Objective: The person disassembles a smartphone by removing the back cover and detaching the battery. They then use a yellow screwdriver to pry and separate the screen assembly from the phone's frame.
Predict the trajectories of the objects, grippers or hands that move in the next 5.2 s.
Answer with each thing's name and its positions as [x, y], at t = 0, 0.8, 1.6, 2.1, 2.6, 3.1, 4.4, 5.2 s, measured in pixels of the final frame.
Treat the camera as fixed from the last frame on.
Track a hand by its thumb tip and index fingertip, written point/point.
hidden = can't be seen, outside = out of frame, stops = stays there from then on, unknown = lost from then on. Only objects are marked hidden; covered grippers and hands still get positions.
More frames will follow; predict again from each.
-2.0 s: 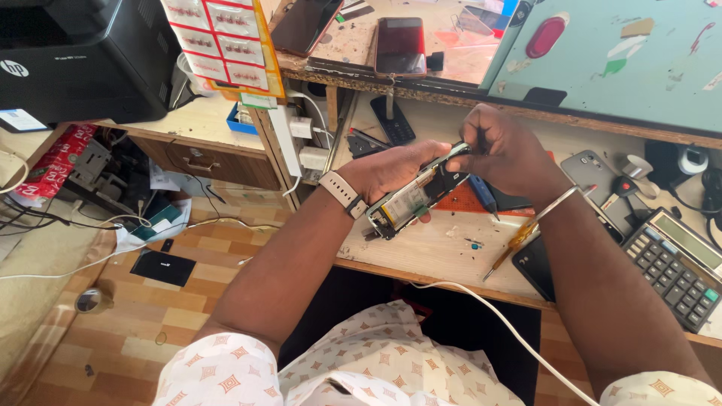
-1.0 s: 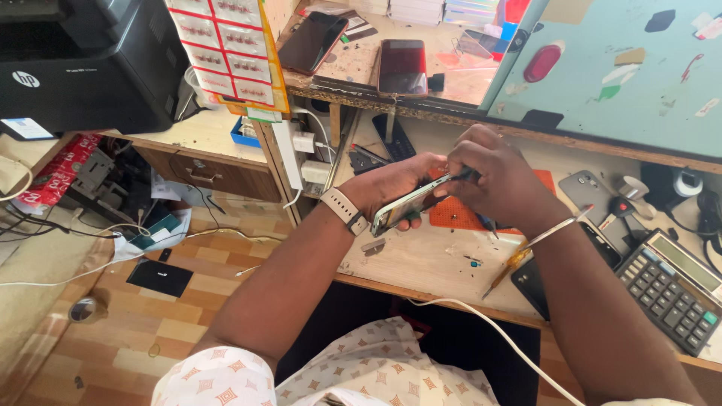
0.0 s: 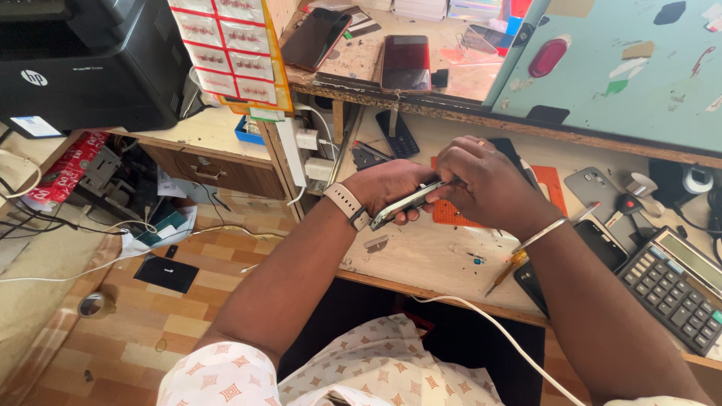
smartphone chassis with circuit board: [415, 200] [423, 184] [427, 176] [440, 187] [443, 184] [443, 189] [440, 182] [469, 189]
phone back cover frame with pale rim: [415, 197] [421, 181] [430, 171] [446, 166] [430, 164] [429, 167] [419, 163] [419, 199]
white phone battery with yellow edges: hidden [411, 191] [423, 190] [441, 200] [442, 198] [442, 202] [439, 190] [472, 195]
left hand: [441, 177]/[428, 197] [440, 140]/[454, 171] [420, 140]/[432, 152] [458, 151]/[444, 154] [445, 148]/[458, 156] [446, 148]/[456, 156] [434, 138]/[460, 154] [410, 169]/[421, 168]
right hand: [435, 196]/[452, 178] [425, 193]/[450, 141] [452, 163]/[459, 164] [477, 141]/[461, 145] [441, 179]/[445, 154] [440, 181]/[439, 156] [468, 139]/[492, 125] [479, 146]/[476, 153]

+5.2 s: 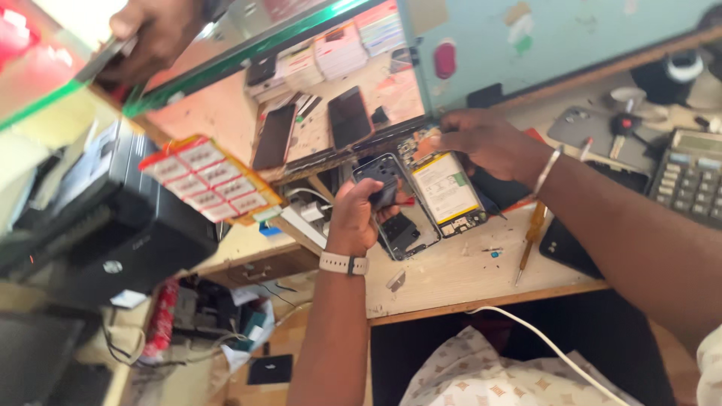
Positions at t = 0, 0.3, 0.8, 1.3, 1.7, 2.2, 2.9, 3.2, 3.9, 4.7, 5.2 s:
smartphone chassis with circuit board: [441, 183] [440, 167] [447, 152] [403, 155] [397, 147] [392, 151] [385, 163] [368, 154] [359, 151] [388, 149] [395, 158]
phone back cover frame with pale rim: [395, 208] [387, 192] [387, 208] [380, 224] stops
white phone battery with yellow edges: [444, 188] [446, 174] [450, 163] [401, 169] [399, 164] [392, 170] [385, 176] [388, 171] [428, 206] stops
left hand: [379, 181]/[392, 176] [367, 164]/[384, 162] [381, 153]/[372, 169] [409, 161]/[413, 142] [402, 158]/[412, 125] [375, 136]/[404, 123] [357, 128]/[410, 142] [342, 126]/[392, 128] [319, 132]/[370, 124] [358, 139]/[411, 135] [378, 147]/[407, 144]
right hand: [435, 140]/[437, 146] [442, 126]/[440, 133] [446, 108]/[443, 110] [426, 134]/[434, 107] [416, 142]/[418, 131] [406, 151]/[423, 135] [404, 174]/[411, 171] [420, 165]/[409, 171] [414, 179]/[426, 160] [409, 153]/[406, 160] [391, 169]/[400, 169]

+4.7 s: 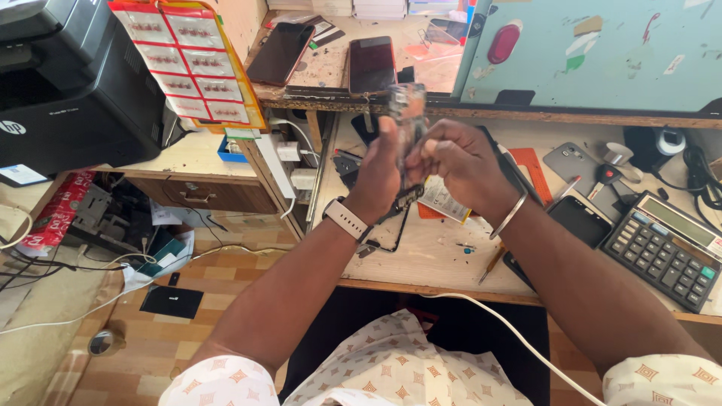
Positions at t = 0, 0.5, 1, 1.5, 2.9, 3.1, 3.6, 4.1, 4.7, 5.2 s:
smartphone chassis with circuit board: [408, 138] [414, 148] [416, 154] [389, 134] [412, 164] [410, 160] [407, 159] [411, 160] [379, 139] [386, 110]
left hand: [382, 122]/[430, 129] [400, 134]/[426, 137] [399, 129]/[420, 167] [352, 124]/[392, 107] [404, 131]/[438, 139] [397, 126]/[434, 136] [397, 126]/[431, 128] [399, 128]/[436, 131] [349, 107]/[391, 103] [364, 106]/[366, 108]
right hand: [429, 145]/[424, 151] [408, 158]/[416, 160] [415, 152]/[407, 162] [447, 118]/[439, 133] [423, 149]/[426, 125] [420, 146]/[425, 125] [416, 151]/[422, 137] [420, 149]/[429, 141] [446, 127]/[449, 116] [451, 124]/[482, 109]

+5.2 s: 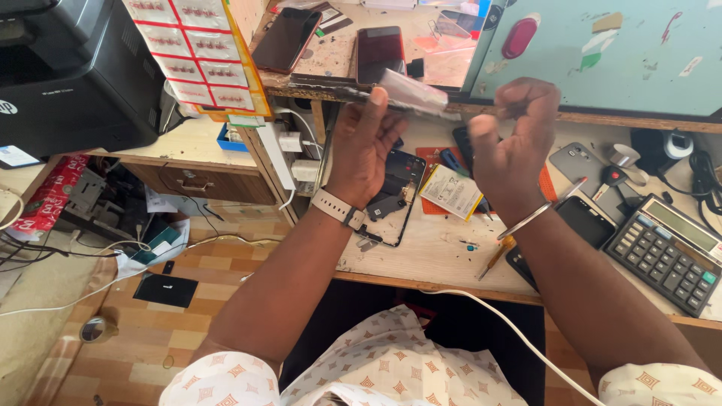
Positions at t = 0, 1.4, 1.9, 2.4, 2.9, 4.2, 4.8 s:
smartphone chassis with circuit board: [400, 101] [409, 118] [414, 126] [382, 119] [420, 141] [448, 230] [448, 236]
white phone battery with yellow edges: [452, 192] [452, 192] [452, 192] [452, 192] [452, 192] hidden [434, 159]
left hand: [378, 96]/[379, 98] [394, 108]/[396, 114] [398, 110]/[398, 119] [347, 95]/[366, 92] [398, 108]/[409, 122] [452, 201]/[445, 201] [381, 172]/[369, 158]
right hand: [469, 118]/[502, 104] [463, 117]/[450, 122] [453, 133]/[440, 133] [438, 145]/[446, 140] [448, 134]/[434, 136] [477, 123]/[483, 96] [441, 137]/[443, 118]

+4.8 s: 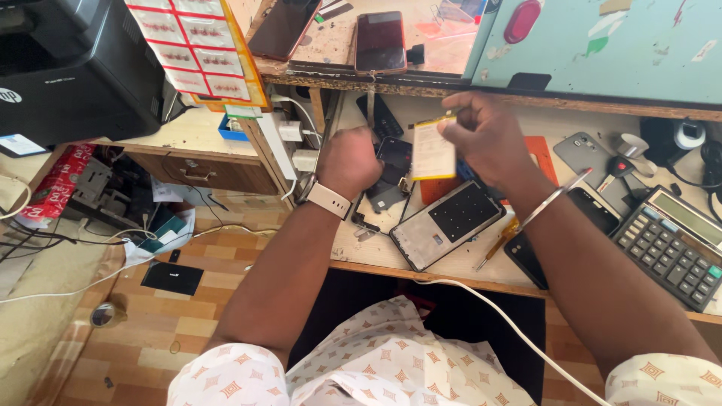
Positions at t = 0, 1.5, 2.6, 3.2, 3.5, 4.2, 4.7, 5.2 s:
phone back cover frame with pale rim: [384, 186] [372, 113] [331, 30] stops
white phone battery with yellow edges: [433, 149] [376, 113] [339, 16] stops
red-handled metal tool: hidden [387, 152] [387, 152] [376, 150] [375, 149] [431, 130] stops
left hand: [380, 162]/[368, 148] [359, 95]/[364, 93] [353, 135]/[330, 137] [357, 183]/[340, 187] [354, 183]/[338, 188] [361, 160]/[363, 144] [362, 161]/[367, 150] [361, 164]/[365, 155]
right hand: [441, 126]/[443, 106] [445, 113]/[454, 112] [430, 130]/[445, 114] [409, 168]/[408, 159] [410, 160]/[413, 157] [447, 147]/[457, 139] [445, 147]/[451, 133] [449, 161]/[445, 153]

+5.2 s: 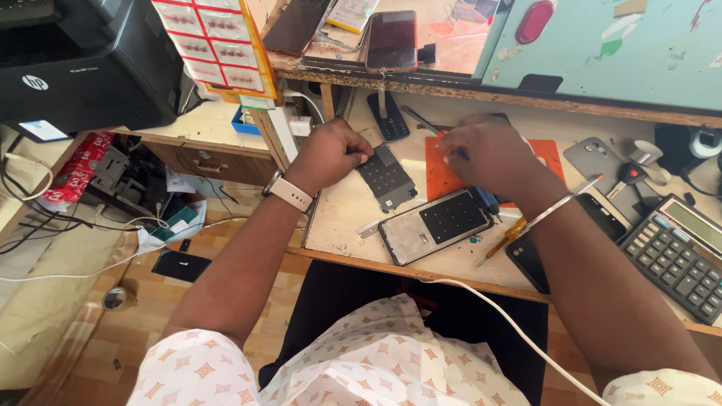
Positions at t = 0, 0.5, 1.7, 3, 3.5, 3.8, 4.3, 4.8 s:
smartphone chassis with circuit board: [435, 226] [435, 226] [435, 226] [435, 226] [433, 226] [432, 225] [443, 225] [522, 166]
left hand: [364, 160]/[368, 152] [359, 152]/[357, 142] [357, 147]/[352, 143] [334, 194]/[335, 191] [327, 192]/[332, 190] [328, 197]/[328, 194] [326, 198]/[327, 202] [331, 199]/[332, 197]
right hand: [449, 161]/[446, 153] [438, 173]/[438, 172] [437, 170]/[433, 164] [402, 176]/[392, 171] [437, 223]/[425, 197] [433, 227]/[427, 199] [441, 214]/[439, 197] [533, 151]/[532, 148]

